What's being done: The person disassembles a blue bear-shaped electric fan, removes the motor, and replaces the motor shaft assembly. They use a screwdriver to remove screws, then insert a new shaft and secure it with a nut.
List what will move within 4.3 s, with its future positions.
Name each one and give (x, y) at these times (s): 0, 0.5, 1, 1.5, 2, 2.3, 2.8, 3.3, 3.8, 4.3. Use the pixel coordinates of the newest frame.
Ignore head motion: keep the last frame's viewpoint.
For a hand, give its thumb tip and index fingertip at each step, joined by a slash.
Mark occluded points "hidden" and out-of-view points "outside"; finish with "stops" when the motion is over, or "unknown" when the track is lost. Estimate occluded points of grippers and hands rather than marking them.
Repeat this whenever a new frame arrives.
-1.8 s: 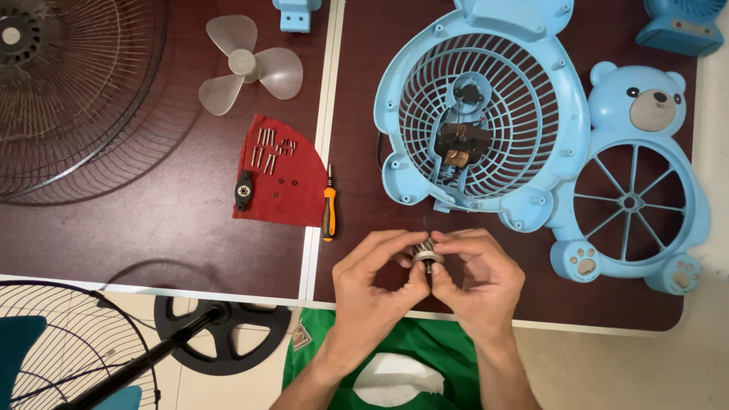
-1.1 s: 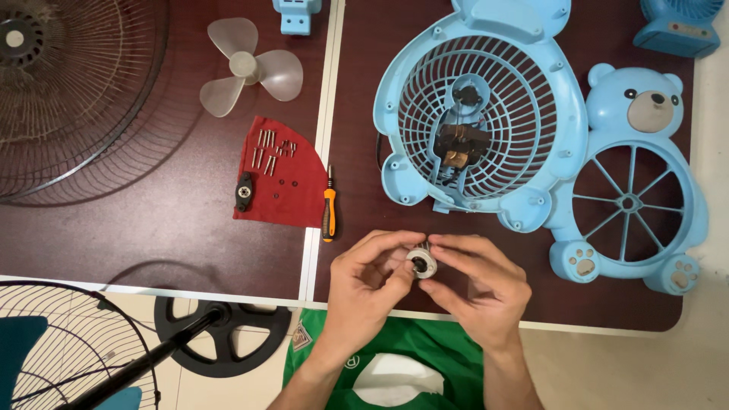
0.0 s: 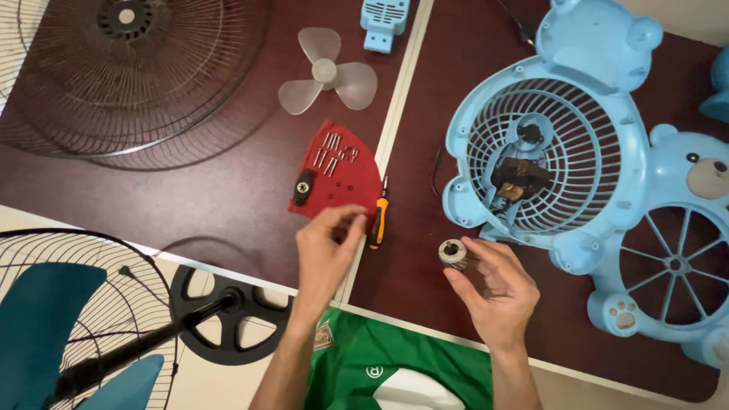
metal motor rotor with shaft: (453, 253) (436, 256) (438, 257) (475, 286) (503, 308) (508, 313) (511, 312) (512, 309) (515, 306) (511, 303)
small dark washer: (330, 196) (362, 216) (402, 241) (454, 274) (485, 300) (491, 304) (495, 306) (498, 305) (498, 301) (491, 295)
left hand: (362, 217)/(360, 208) (333, 200)/(329, 190) (334, 196)/(331, 190) (446, 270)/(454, 265) (483, 303)/(490, 290) (491, 308)/(498, 292) (497, 315)/(502, 296) (499, 311)/(505, 292) (497, 304)/(505, 286) (489, 296)/(497, 279)
right hand: (449, 270)/(467, 238) (434, 274)/(450, 241) (436, 274)/(452, 242) (466, 302)/(495, 270) (491, 323)/(524, 291) (496, 326)/(530, 296) (496, 326)/(533, 302) (498, 323)/(532, 300) (497, 312)/(525, 307) (489, 320)/(520, 295)

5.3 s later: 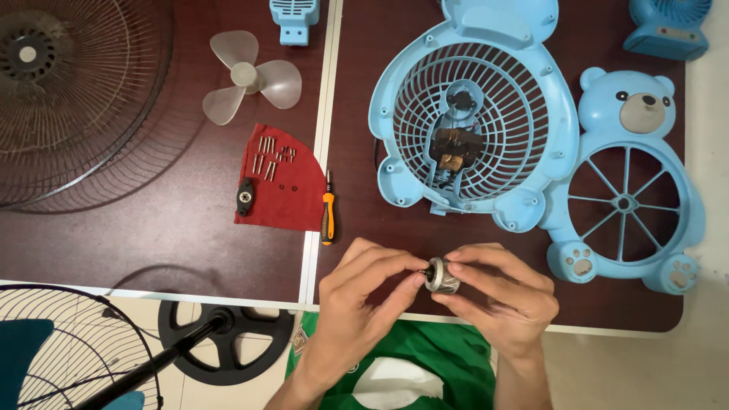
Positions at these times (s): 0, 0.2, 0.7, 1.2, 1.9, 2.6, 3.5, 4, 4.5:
metal motor rotor with shaft: (442, 276) (442, 275) (435, 283) (430, 283) (412, 239) (391, 229) (392, 230) (393, 230) (387, 230)
left hand: (422, 279)/(419, 260) (419, 277)/(417, 256) (414, 289)/(409, 269) (413, 288)/(411, 269) (364, 241)/(360, 228) (290, 198)/(286, 187) (325, 209)/(334, 211) (294, 189)/(288, 183) (279, 197)/(274, 187)
right hand: (433, 296)/(453, 262) (434, 294)/(456, 262) (431, 303)/(448, 273) (428, 300)/(442, 274) (409, 256)/(424, 227) (391, 244)/(402, 214) (394, 245)/(404, 215) (394, 247)/(405, 216) (388, 245)/(398, 215)

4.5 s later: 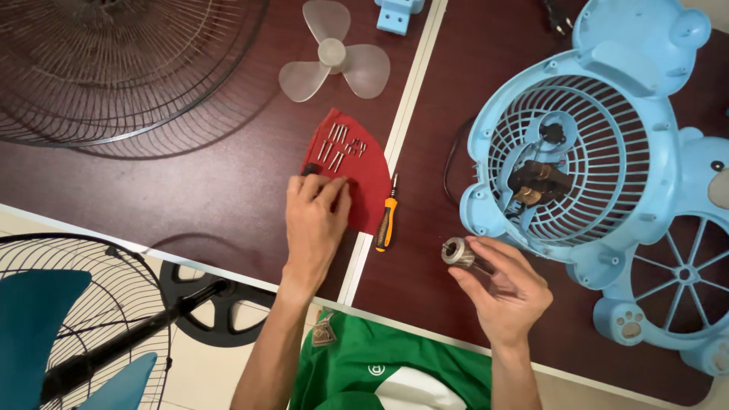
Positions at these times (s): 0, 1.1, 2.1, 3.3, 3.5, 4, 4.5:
metal motor rotor with shaft: (458, 252) (481, 277) (501, 292) (498, 285) (494, 284) (491, 282) (488, 281)
small dark washer: hidden (442, 247) (464, 288) hidden hidden hidden hidden
left hand: (345, 189)/(343, 178) (432, 247)/(439, 246) (459, 282)/(450, 282) (411, 245)/(411, 234) (350, 199)/(349, 189) (347, 190)/(351, 179) (357, 190)/(357, 181)
right hand: (455, 266)/(475, 240) (472, 295)/(505, 264) (491, 310)/(527, 281) (488, 301)/(522, 273) (485, 300)/(519, 272) (484, 298)/(516, 271) (480, 298)/(512, 271)

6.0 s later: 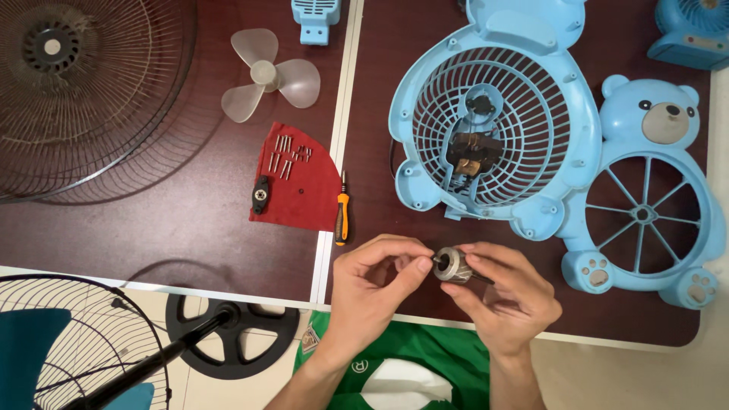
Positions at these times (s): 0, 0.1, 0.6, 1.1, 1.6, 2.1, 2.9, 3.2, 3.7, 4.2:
metal motor rotor with shaft: (452, 265) (453, 267) (456, 270) (454, 274) (450, 274) (451, 269) (454, 252) (452, 260) (465, 263) (519, 219)
small dark washer: (435, 259) (437, 262) (440, 269) (441, 273) (438, 271) hidden hidden hidden hidden hidden
left hand: (425, 265)/(427, 251) (428, 270)/(429, 254) (430, 280)/(433, 260) (432, 285)/(437, 261) (431, 281)/(430, 262) (431, 280)/(431, 255) (448, 273)/(445, 241) (442, 270)/(445, 243) (454, 272)/(462, 242) (451, 181)/(465, 155)
right hand: (444, 283)/(472, 255) (445, 284)/(473, 255) (447, 290)/(470, 264) (446, 290)/(466, 269) (445, 290)/(463, 271) (446, 285)/(467, 261) (453, 272)/(475, 235) (459, 275)/(470, 243) (460, 270)/(479, 243) (516, 228)/(542, 202)

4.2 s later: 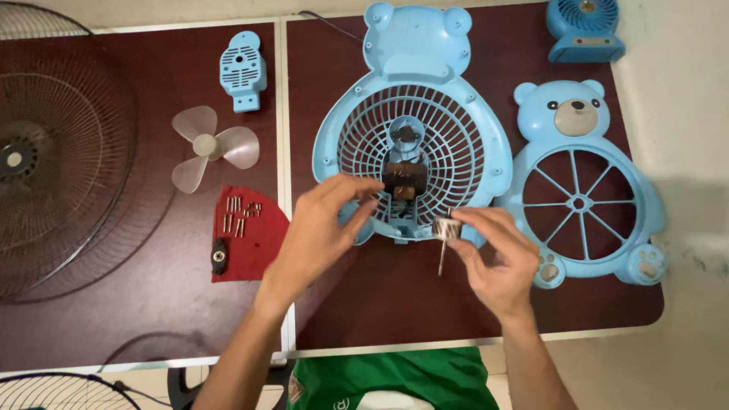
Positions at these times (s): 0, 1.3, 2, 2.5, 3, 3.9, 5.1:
metal motor rotor with shaft: (447, 229) (412, 189) (410, 182) (412, 179) (413, 174) (415, 172) (412, 184)
dark motor stator with copper coil: (404, 180) (410, 176) (408, 168) (411, 168) (411, 166) (412, 169) (411, 179)
left hand: (375, 208)/(380, 183) (394, 183)/(399, 162) (391, 172)/(400, 159) (393, 177)/(404, 159) (402, 181)/(408, 153) (403, 174)/(409, 157) (403, 187)/(407, 159)
right hand: (447, 237)/(460, 210) (416, 198)/(413, 179) (417, 192)/(416, 171) (418, 192)/(420, 170) (419, 186)/(423, 170) (422, 178)/(425, 164) (423, 191)/(424, 165)

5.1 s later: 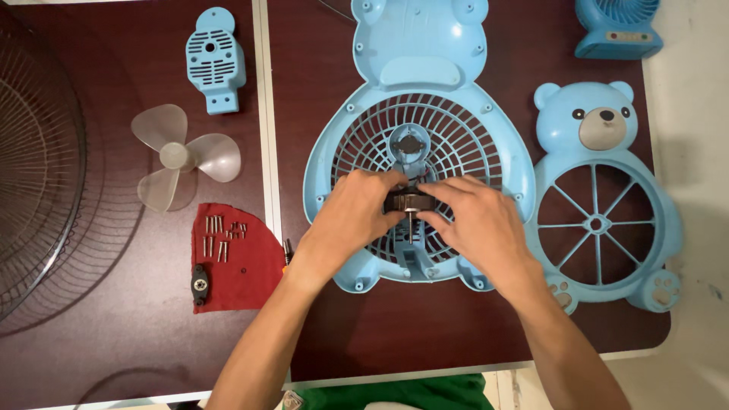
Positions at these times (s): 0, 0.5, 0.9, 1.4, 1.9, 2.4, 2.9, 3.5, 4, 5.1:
small dark washer: (243, 271) (243, 271) (243, 271) (243, 271) (243, 271) (243, 271) (259, 280) (283, 293) (381, 319) (430, 326)
left hand: (399, 215)/(405, 183) (398, 218)/(401, 188) (394, 214)/(400, 188) (386, 222)/(392, 195) (294, 304)/(292, 295) (214, 312)/(210, 303) (226, 277)/(221, 269) (260, 314)/(271, 301) (365, 343)/(372, 330) (427, 359)/(426, 343)
right hand: (422, 218)/(423, 188) (421, 221)/(425, 186) (421, 221)/(426, 190) (424, 225)/(423, 190) (346, 306)/(336, 293) (284, 335)/(270, 326) (284, 329)/(272, 318) (303, 335)/(297, 323) (383, 336)/(389, 329) (432, 329)/(437, 323)

